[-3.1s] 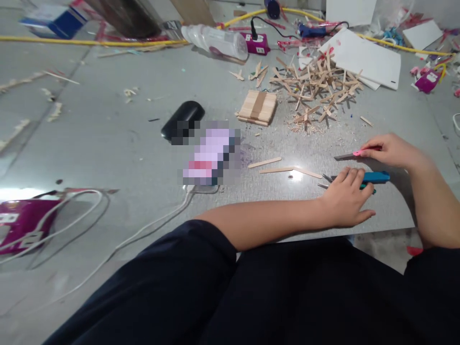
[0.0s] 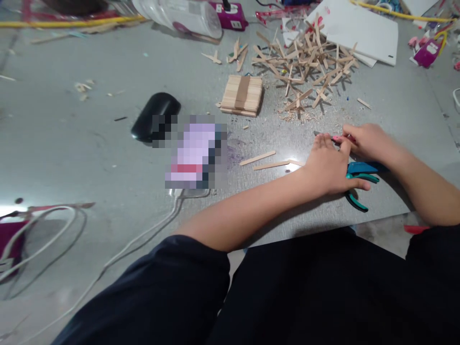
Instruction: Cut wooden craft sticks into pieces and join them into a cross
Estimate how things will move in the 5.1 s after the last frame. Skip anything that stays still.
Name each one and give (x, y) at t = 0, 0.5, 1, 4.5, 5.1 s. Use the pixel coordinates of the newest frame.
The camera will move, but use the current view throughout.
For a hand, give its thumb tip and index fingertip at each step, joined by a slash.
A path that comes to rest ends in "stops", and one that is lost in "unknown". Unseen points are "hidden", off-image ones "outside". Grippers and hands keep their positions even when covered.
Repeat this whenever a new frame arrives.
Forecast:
pink utility knife: (339, 139) (341, 139) (344, 140) (356, 146) (354, 149)
wooden craft stick: (297, 163) (297, 163) hidden (312, 166) hidden
left hand: (370, 188)/(341, 141) (368, 189)/(340, 141) (364, 182)/(339, 142) (316, 175)/(309, 165) (331, 193)/(332, 150)
right hand: (337, 141)/(346, 144) (338, 139)/(345, 143) (337, 139)/(345, 144) (348, 144)/(363, 150) (345, 148)/(364, 154)

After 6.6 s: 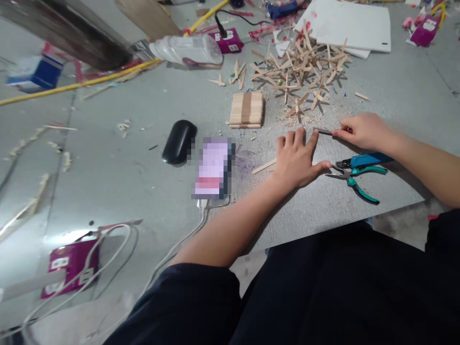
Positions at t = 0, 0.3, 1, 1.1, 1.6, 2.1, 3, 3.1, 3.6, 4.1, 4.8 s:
pink utility knife: (338, 132) (334, 130) (340, 139) (341, 139) (347, 136) (347, 133) (345, 132) (345, 132) (342, 129) (335, 125) (347, 126)
left hand: (336, 165)/(317, 131) (334, 159)/(313, 128) (338, 163)/(321, 132) (340, 163)/(325, 133) (326, 141)/(322, 130) (325, 143)/(331, 134) (326, 145)/(328, 131) (326, 145)/(328, 130) (325, 145)/(324, 128) (325, 144)/(319, 124) (326, 147)/(326, 127)
right hand: (333, 133)/(345, 138) (329, 130)/(340, 134) (334, 137)/(348, 138) (336, 137)/(350, 138) (342, 134)/(354, 136) (343, 132)/(352, 134) (344, 132)/(351, 135) (343, 131)/(350, 134) (338, 129)/(344, 131) (331, 125)/(335, 127) (343, 126)/(350, 128)

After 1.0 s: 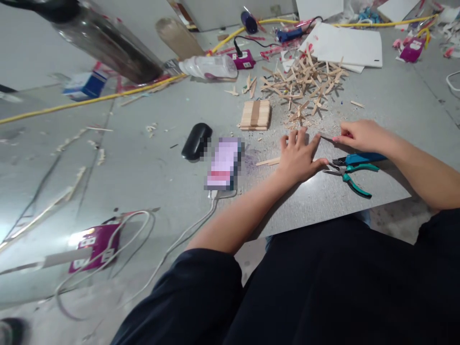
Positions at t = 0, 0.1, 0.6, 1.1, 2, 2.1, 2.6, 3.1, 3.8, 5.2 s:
pink utility knife: (337, 142) (338, 141) (344, 139) (344, 137) (342, 135) (342, 135) (339, 133) (333, 129) (343, 130) (341, 126)
left hand: (334, 162)/(320, 136) (336, 163)/(323, 137) (323, 142)/(320, 134) (323, 145)/(329, 138) (325, 147)/(327, 135) (325, 147)/(327, 134) (323, 147)/(323, 132) (324, 146)/(318, 129) (324, 149)/(324, 131) (328, 146)/(324, 128)
right hand: (332, 139)/(344, 141) (333, 140)/(346, 141) (339, 137)/(350, 139) (340, 135)/(348, 138) (340, 135)/(347, 138) (340, 135)/(346, 138) (335, 133)/(341, 135) (329, 129)/(333, 132) (339, 130)/(346, 132) (340, 126)/(345, 128)

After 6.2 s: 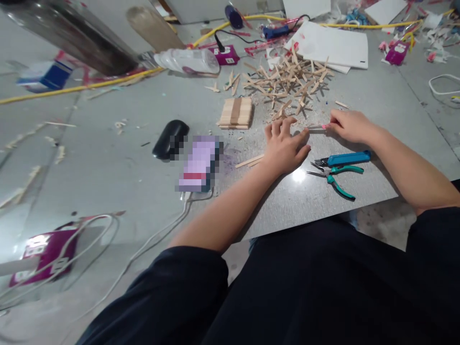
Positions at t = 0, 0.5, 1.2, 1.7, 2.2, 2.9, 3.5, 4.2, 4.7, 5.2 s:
pink utility knife: (327, 127) (324, 132) (319, 125) (317, 134) (304, 126) (300, 121) (291, 118) (292, 119) (298, 116) (307, 126)
wooden craft stick: (257, 161) (257, 161) (271, 156) (251, 154) stops
left hand: (307, 148)/(307, 134) (307, 148)/(305, 135) (267, 143)/(266, 145) (270, 169)/(269, 179) (268, 169)/(268, 180) (272, 170)/(271, 178) stops
right hand: (325, 127)/(329, 128) (319, 131)/(322, 133) (317, 125)/(321, 126) (313, 132)/(320, 137) (302, 124)/(309, 127) (303, 123)/(306, 122) (297, 121)/(297, 122) (296, 120)/(291, 123) (298, 125)/(301, 125) (302, 128)/(296, 134)

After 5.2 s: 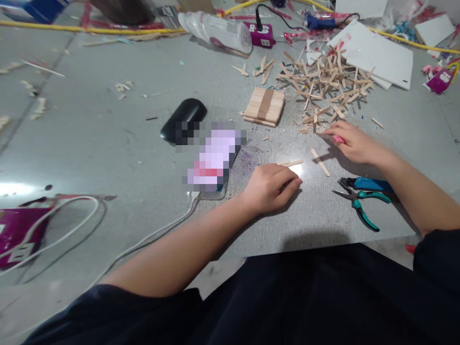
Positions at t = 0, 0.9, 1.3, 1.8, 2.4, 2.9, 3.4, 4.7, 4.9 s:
pink utility knife: (339, 139) (340, 139) (335, 152) (329, 148) (333, 149) (325, 139) (308, 139) stops
blue utility knife: (367, 184) (367, 184) (367, 184) (367, 184) (367, 184) (367, 184) (367, 184) (374, 169) (373, 167)
wooden craft stick: (290, 164) (290, 164) (290, 164) (290, 164) (290, 164) (290, 164) (290, 164) (306, 175) (308, 178)
left hand: (298, 179)/(295, 186) (300, 182)/(296, 189) (302, 184)/(297, 191) (302, 184)/(299, 191) (299, 174)/(297, 179) (293, 172)/(300, 170) (302, 173)/(304, 175) (291, 166)/(295, 169) (294, 171)/(297, 172)
right hand: (332, 139)/(323, 143) (343, 141)/(337, 139) (332, 150)/(324, 151) (329, 148)/(312, 139) (330, 144)/(315, 137) (326, 143)/(325, 140) (343, 132)/(330, 122) (360, 169)/(362, 159) (359, 166)/(363, 159)

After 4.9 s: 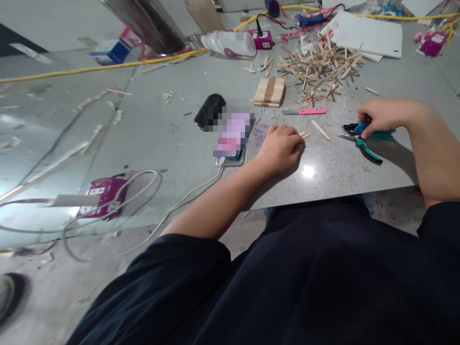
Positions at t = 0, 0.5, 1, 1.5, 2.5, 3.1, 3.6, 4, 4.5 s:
blue utility knife: (369, 128) (356, 114) (334, 131) (347, 108) (344, 127) (324, 157) (326, 153) stops
wooden craft stick: (305, 136) (300, 147) (301, 154) (297, 156) (295, 166) (295, 175) (293, 185) (299, 188) (299, 187)
left hand: (297, 146)/(301, 149) (301, 149)/(304, 145) (312, 166)/(314, 141) (307, 169)/(307, 143) (302, 177)/(305, 154) (304, 184)/(310, 160) (307, 197)/(320, 163) (303, 194)/(320, 158) (301, 196)/(321, 161)
right hand: (360, 138)/(362, 130) (339, 108)/(344, 107) (326, 115)/(330, 110) (335, 99)/(329, 99) (325, 122)/(321, 120) (316, 144)/(315, 164) (324, 130)/(320, 152) (299, 148)/(318, 152) (301, 157)/(317, 158)

